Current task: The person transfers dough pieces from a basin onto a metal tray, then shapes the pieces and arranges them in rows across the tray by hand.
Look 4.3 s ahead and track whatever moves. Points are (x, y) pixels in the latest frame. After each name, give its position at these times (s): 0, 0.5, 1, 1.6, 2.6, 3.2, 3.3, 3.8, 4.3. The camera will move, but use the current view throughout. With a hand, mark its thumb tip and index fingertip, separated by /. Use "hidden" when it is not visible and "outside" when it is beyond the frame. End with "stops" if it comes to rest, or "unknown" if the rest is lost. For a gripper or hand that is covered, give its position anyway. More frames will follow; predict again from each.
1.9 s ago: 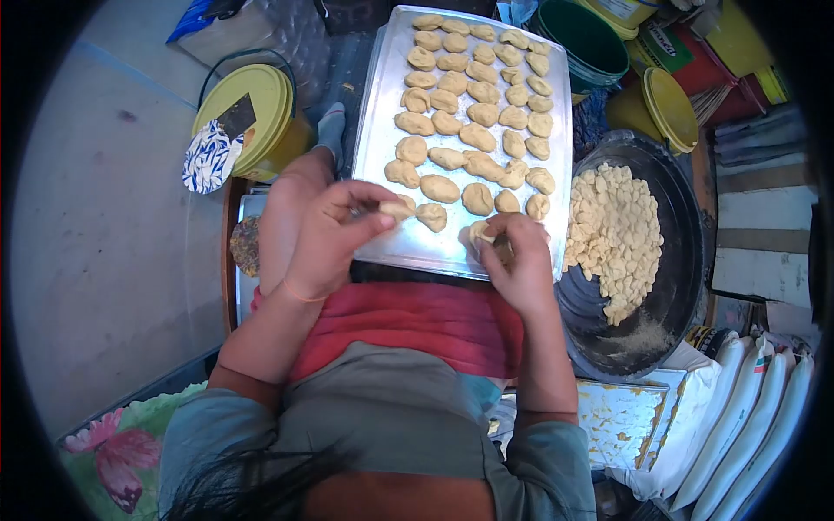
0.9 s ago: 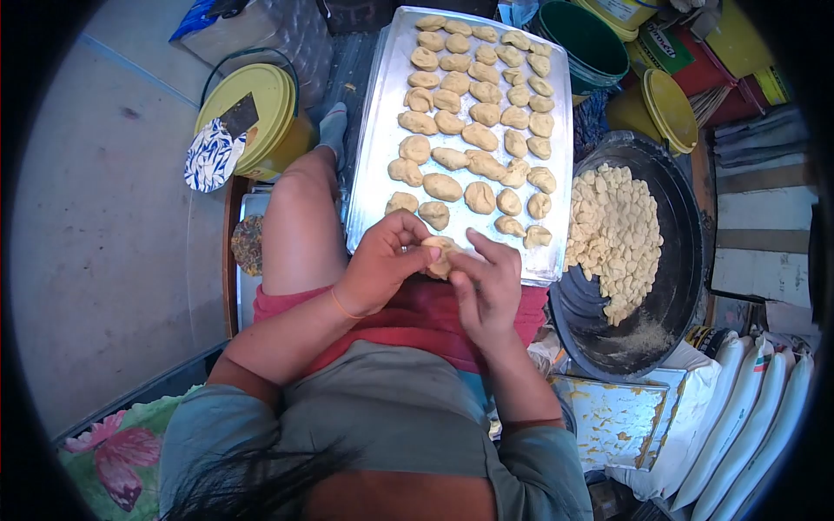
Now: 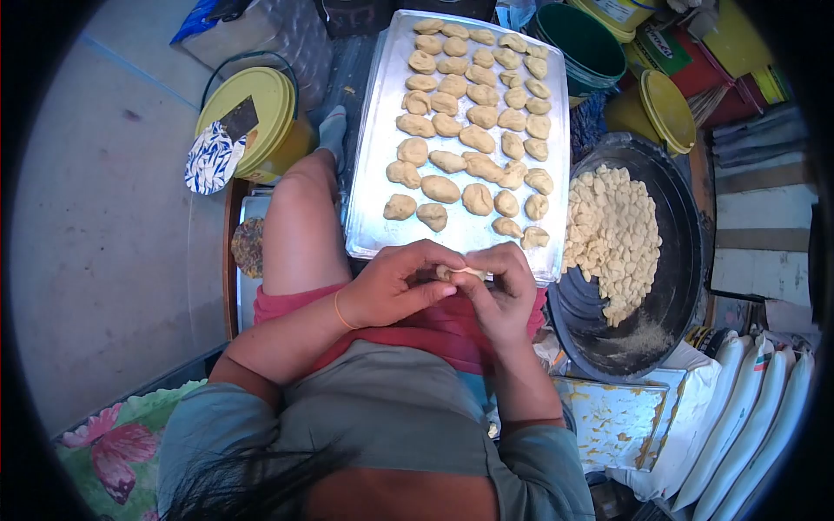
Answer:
tapered dough piece: (461, 274) (453, 272) (461, 251) (469, 227) stops
left hand: (446, 288)/(456, 272) (455, 277)/(453, 266) (464, 239)/(471, 231) (465, 240)/(473, 226) (452, 230)/(459, 207) (416, 155)/(422, 141) (435, 152)/(443, 137) (472, 144)/(476, 134) (431, 100)/(432, 89)
right hand: (452, 279)/(464, 262) (460, 269)/(467, 254) (495, 272)/(506, 258) (562, 242)/(570, 219) (542, 85)/(550, 68) (535, 155)/(544, 133) (532, 153)/(540, 134) (517, 140)/(514, 131) (521, 79)/(522, 73)

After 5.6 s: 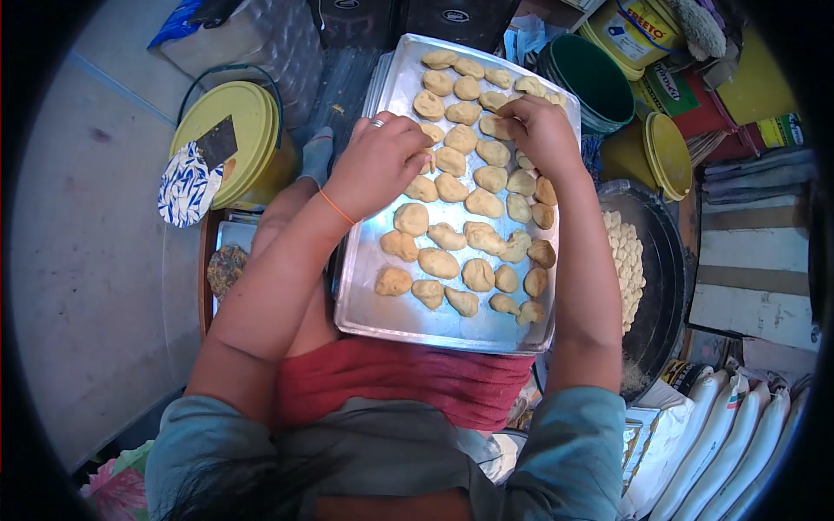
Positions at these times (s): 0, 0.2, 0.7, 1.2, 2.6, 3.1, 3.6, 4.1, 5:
left hand: (422, 159)/(425, 147) (426, 159)/(431, 147) (422, 148)/(431, 135) (446, 174)/(445, 154) (464, 236)/(464, 222) (444, 226)/(448, 212) (415, 235)/(419, 214) (405, 225)/(407, 211) (434, 268)/(441, 248)
right hand: (506, 123)/(504, 115) (502, 151)/(496, 143) (533, 168)/(530, 155) (505, 199)/(511, 187) (515, 255)/(523, 234) (537, 262)/(546, 240) (555, 274)/(561, 260) (471, 253)/(467, 233) (487, 283)/(486, 266)

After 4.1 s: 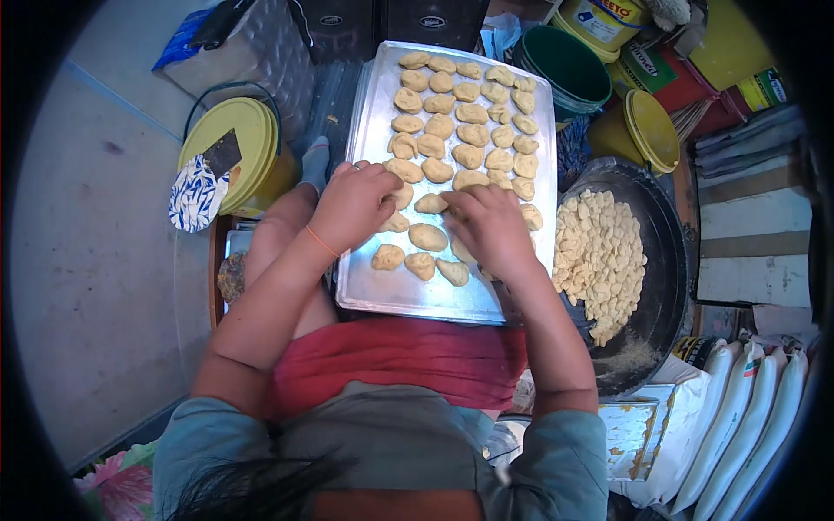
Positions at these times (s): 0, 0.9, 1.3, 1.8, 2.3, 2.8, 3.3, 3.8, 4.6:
tapered dough piece: (452, 271) (452, 271) (452, 271) (452, 271) (458, 269) (466, 262) (470, 261) (458, 263) (456, 267)
left hand: (393, 203)/(394, 191) (422, 239)/(426, 220) (443, 244)/(450, 225) (480, 253)/(491, 237) (443, 280)/(445, 266) (456, 275)/(455, 259) (455, 280)/(465, 260) (413, 284)/(428, 259) (419, 283)/(429, 249)
right hand: (455, 222)/(448, 203) (473, 248)/(469, 232) (503, 248)/(503, 233) (526, 262)/(528, 241) (523, 291)/(526, 269) (514, 284)/(523, 262) (514, 289)/(516, 268) (464, 280)/(467, 252) (457, 286)/(464, 257)

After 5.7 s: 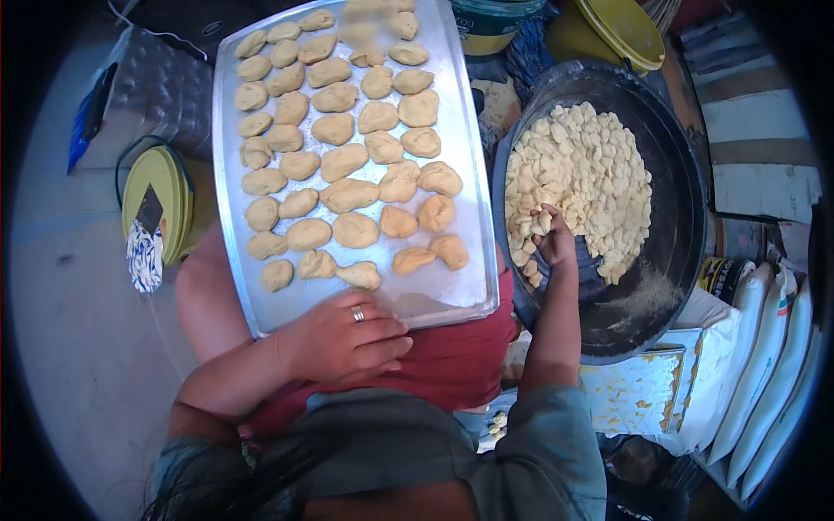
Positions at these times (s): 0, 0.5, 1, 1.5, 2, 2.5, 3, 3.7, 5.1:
folded dough piece: hidden hidden hidden (284, 338) (317, 349) (325, 322) (332, 298) stops
small dough piece: hidden hidden hidden hidden hidden (286, 331) (356, 298) hidden hidden
smooth dough piece: hidden hidden (228, 356) (210, 356) (242, 364) (236, 359) (272, 363) (334, 351) (235, 426)
elongated dough piece: hidden hidden hidden hidden hidden hidden (277, 381) (415, 325) (239, 437)
left hand: (395, 366)/(406, 344) (359, 355)/(376, 301) (263, 338)/(256, 323) (241, 339)/(239, 321) (279, 350)/(273, 331) (274, 349)/(267, 325) (303, 360)/(299, 334) (364, 347)/(361, 322) (193, 333)/(191, 329)
right hand: (548, 215)/(543, 205) (384, 341)/(359, 314) (291, 324)/(284, 311) (293, 343)/(292, 329) (305, 356)/(296, 339) (322, 329)/(303, 313) (368, 310)/(359, 298) (412, 308)/(423, 299) (204, 411)/(177, 399)

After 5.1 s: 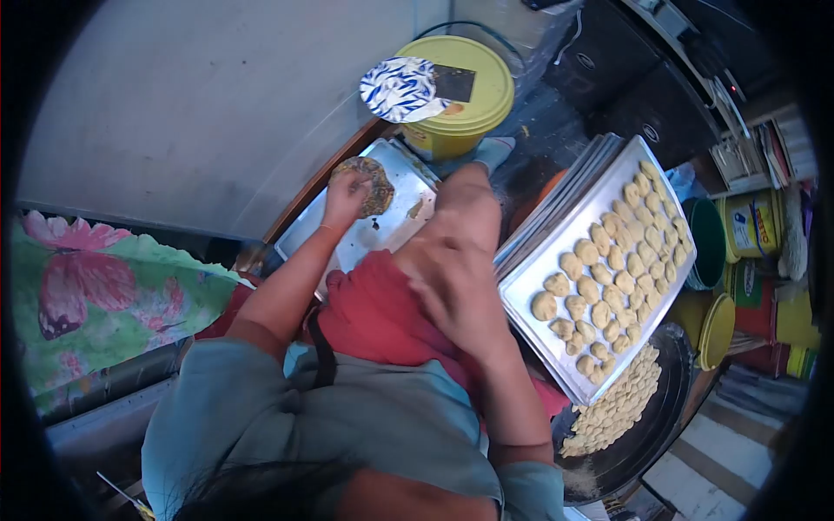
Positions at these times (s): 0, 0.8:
left hand: (368, 186)/(367, 180) (325, 208)/(317, 197)
right hand: (421, 286)/(422, 249) (356, 187)/(368, 166)

